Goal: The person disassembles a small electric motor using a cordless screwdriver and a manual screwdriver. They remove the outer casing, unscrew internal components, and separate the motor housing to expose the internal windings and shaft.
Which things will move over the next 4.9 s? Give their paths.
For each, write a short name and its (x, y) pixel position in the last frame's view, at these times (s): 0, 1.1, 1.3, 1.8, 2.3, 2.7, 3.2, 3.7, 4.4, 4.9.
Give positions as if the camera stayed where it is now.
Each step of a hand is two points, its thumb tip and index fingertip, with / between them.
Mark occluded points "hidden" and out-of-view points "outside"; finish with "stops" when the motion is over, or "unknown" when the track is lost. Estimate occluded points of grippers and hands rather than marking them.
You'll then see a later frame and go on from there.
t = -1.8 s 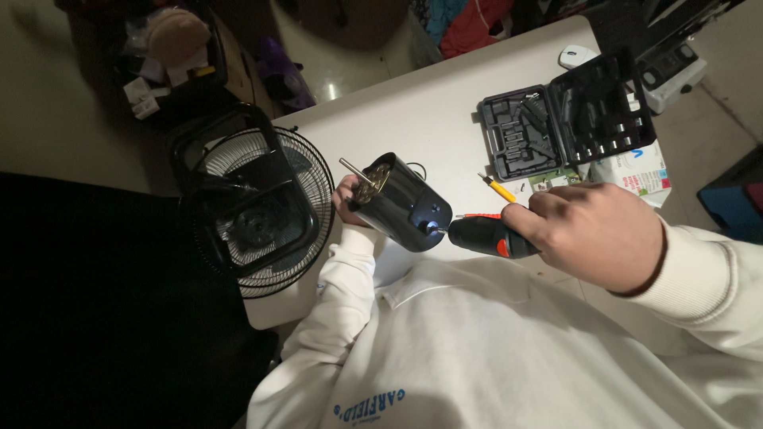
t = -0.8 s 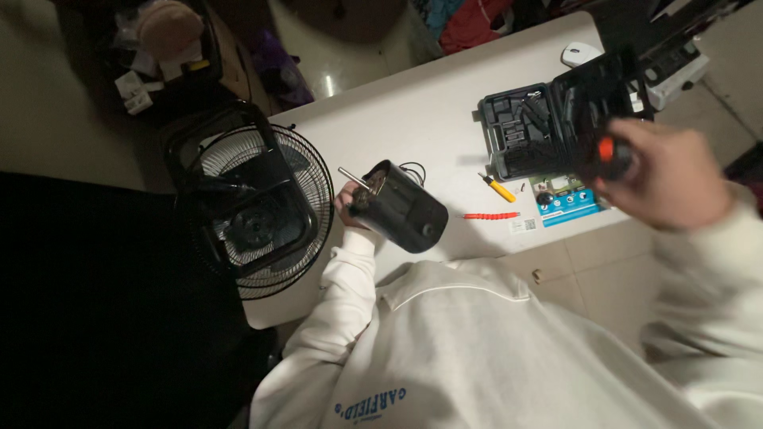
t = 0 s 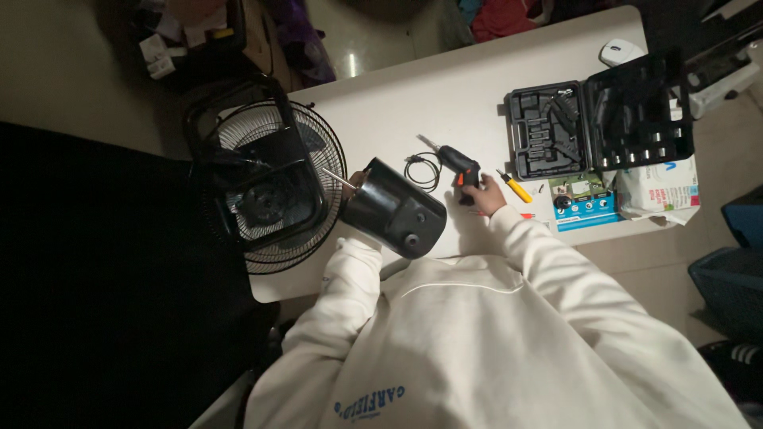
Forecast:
black plastic motor casing: (395, 210) (405, 207) (404, 206) (406, 203) (425, 198) (421, 197) (419, 196) (429, 205) (447, 175) (429, 167)
electric fan motor with black neck bracket: (359, 188) (373, 183) (371, 182) (377, 174) (401, 163) (400, 162) (398, 160) (405, 172) (415, 150) (393, 146)
left hand: (366, 179)/(374, 183) (378, 178)/(387, 178) (380, 180)/(388, 179) (392, 185)/(401, 184) (409, 186)/(418, 185) (418, 183)/(428, 182) (421, 183)/(432, 180) (419, 186)/(431, 181) (390, 180)/(397, 167) (377, 182)/(388, 181)
right hand: (466, 179)/(471, 175) (461, 194)/(452, 203) (470, 194)/(460, 205) (531, 179)/(523, 187) (576, 202)/(585, 201) (579, 206)/(588, 200) (582, 213)/(595, 207) (588, 197)/(591, 200) (451, 214)/(491, 162) (438, 198)/(464, 153)

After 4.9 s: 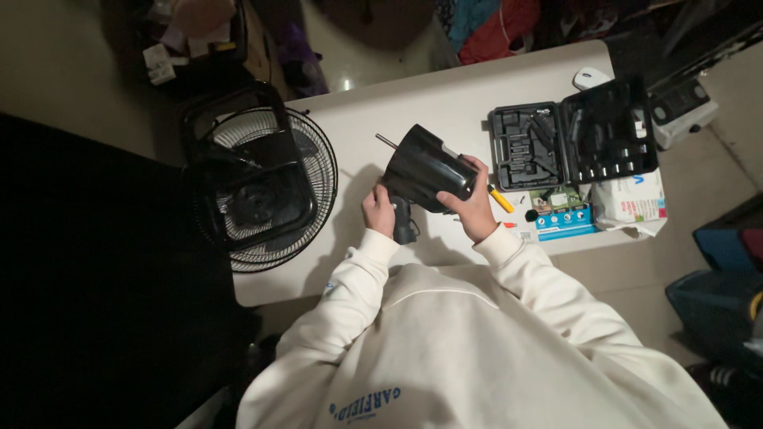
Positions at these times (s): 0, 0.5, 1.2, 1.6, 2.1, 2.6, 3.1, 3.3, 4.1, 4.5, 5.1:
black cordless screwdriver: (451, 180) (451, 180) (451, 180) (451, 180) (448, 178) (470, 161) (460, 201) (454, 205) (500, 187) (517, 199) (455, 212)
black plastic motor casing: (430, 170) (432, 168) (378, 182) (373, 187) (381, 184) (377, 181) (383, 197) (391, 200) (425, 208) (434, 204) (408, 193)
electric fan motor with black neck bracket: (397, 149) (396, 143) (385, 221) (383, 227) (387, 223) (380, 222) (384, 231) (387, 235) (405, 185) (410, 192) (414, 226)
left hand: (379, 184)/(390, 184) (383, 182)/(397, 182) (376, 201)/(399, 214) (364, 206)/(392, 209) (358, 206)/(399, 214) (349, 197)/(391, 201) (359, 209)/(392, 218) (363, 208)/(396, 215) (424, 231)/(421, 192) (414, 234)/(448, 202) (409, 218)/(397, 174)
right hand: (439, 198)/(465, 157) (432, 201)/(474, 156) (505, 218)/(512, 206) (507, 225)/(508, 218) (444, 197)/(471, 181) (456, 185)/(457, 168) (452, 219)/(457, 213) (446, 225)/(450, 216) (486, 204)/(492, 198) (504, 213)/(512, 209) (461, 228)/(462, 199)

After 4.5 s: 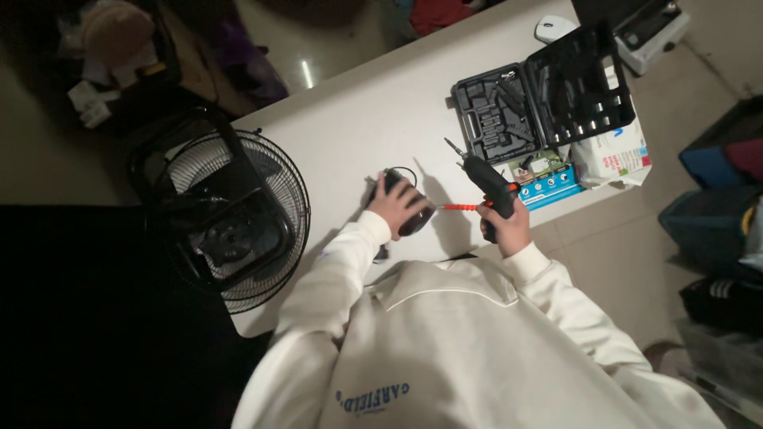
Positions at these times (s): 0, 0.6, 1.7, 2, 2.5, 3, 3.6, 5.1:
black cordless screwdriver: (490, 186) (420, 219) (399, 215) (390, 219) (396, 219) (395, 210) stops
black plastic motor casing: (408, 205) (379, 200) (378, 195) (373, 194) (382, 202) stops
electric fan motor with black neck bracket: (381, 197) (392, 233) (391, 232) (390, 231) (387, 240) (391, 231) stops
left hand: (394, 239)/(422, 200) (385, 224)/(364, 184) (383, 221)/(361, 176) (381, 217)/(357, 174) (384, 224)/(372, 181) (382, 217)/(359, 174) (383, 218)/(363, 177) (383, 221)/(366, 178)
right hand: (479, 208)/(487, 202) (438, 239)/(434, 207) (417, 233)/(411, 201) (415, 237)/(406, 208) (420, 229)/(412, 208) stops

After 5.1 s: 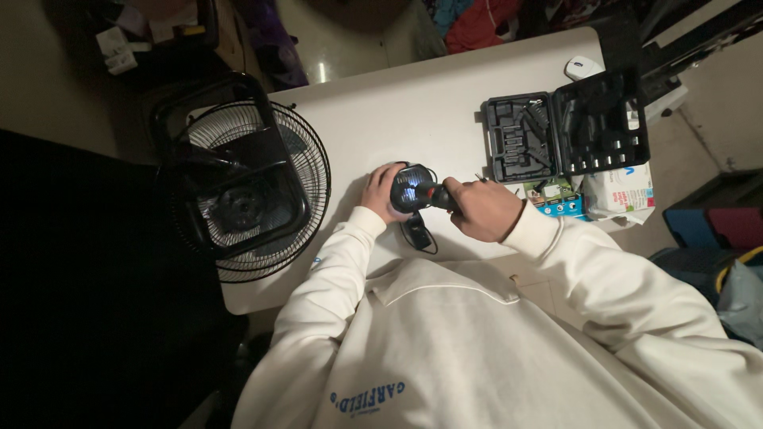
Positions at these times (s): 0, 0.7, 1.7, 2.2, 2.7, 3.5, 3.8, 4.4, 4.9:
black cordless screwdriver: (438, 197) (438, 197) (472, 191) (496, 175) (459, 175) (471, 176) stops
black plastic motor casing: (412, 188) (413, 188) (415, 193) (439, 195) (449, 206) (452, 194) (493, 193) (538, 204) (574, 190)
electric fan motor with black neck bracket: (416, 228) (416, 227) (418, 231) (418, 236) (407, 186) (405, 189) (409, 189) (432, 184) (432, 184)
left hand: (409, 212)/(403, 166) (410, 212)/(403, 166) (415, 217)/(404, 172) (425, 223)/(428, 175) (428, 236)/(445, 194) (408, 223)/(390, 205) (408, 222)/(390, 203) (513, 243)/(496, 178) (506, 183)/(508, 174)
right hand: (454, 216)/(455, 193) (456, 218)/(455, 196) (489, 216)/(486, 183) (492, 191)/(500, 181) (464, 191)/(463, 189) (466, 215)/(486, 187) (527, 209)/(515, 189) (544, 208)/(509, 196) (549, 216)/(536, 211)

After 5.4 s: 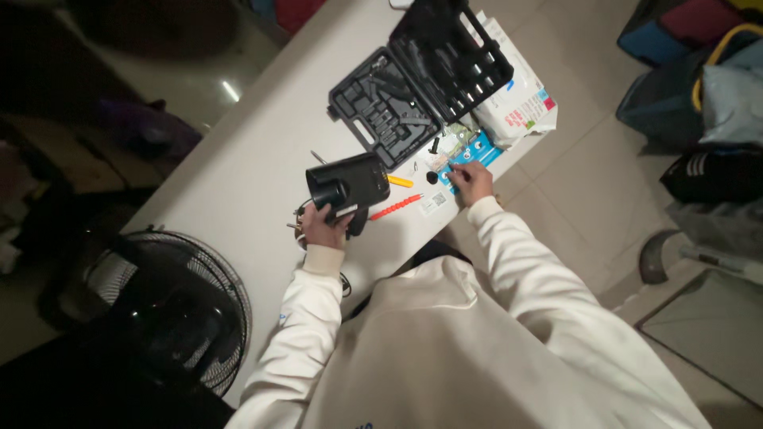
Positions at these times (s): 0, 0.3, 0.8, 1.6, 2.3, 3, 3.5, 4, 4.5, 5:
black plastic motor casing: (348, 184) (355, 174) (294, 140) (280, 162) stops
electric fan motor with black neck bracket: (305, 225) (305, 225) (305, 225) (307, 245) (303, 246) (255, 282) (213, 289) (190, 336) (168, 364) (162, 353)
left hand: (317, 205)/(324, 196) (325, 198)/(333, 189) (289, 164)/(293, 157) (333, 279)/(300, 272) (323, 279)/(310, 270) (273, 322)/(268, 292) (246, 313)/(242, 295) (176, 373)/(181, 321) (214, 392)/(127, 382) (176, 407)/(198, 310)
right hand: (451, 175)/(454, 165) (451, 172)/(458, 161) (466, 171)/(463, 166) (334, 256)/(340, 227) (336, 243)/(330, 228) (313, 313)/(303, 299) (293, 350)/(270, 310) (286, 362)/(259, 320) (266, 376)/(240, 336) (352, 213)/(364, 192)

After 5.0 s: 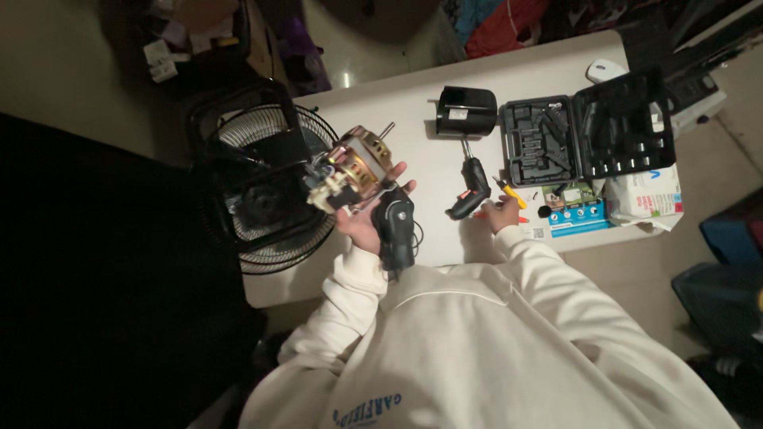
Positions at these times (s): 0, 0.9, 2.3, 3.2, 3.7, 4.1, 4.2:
black cordless screwdriver: (475, 186) (485, 187) (497, 234) (482, 230) stops
electric fan motor with black neck bracket: (353, 168) (378, 173) (380, 150) (375, 158) (381, 155) stops
left hand: (339, 212)/(378, 164) (360, 203)/(384, 170) (395, 173)/(400, 150) (395, 181)/(390, 155) (402, 178)/(396, 153) stops
right hand: (481, 195)/(500, 186) (483, 201)/(489, 189) (509, 261)/(507, 219) (502, 254)/(500, 217) (505, 256)/(498, 217) (512, 255)/(505, 221) (502, 256)/(508, 204)

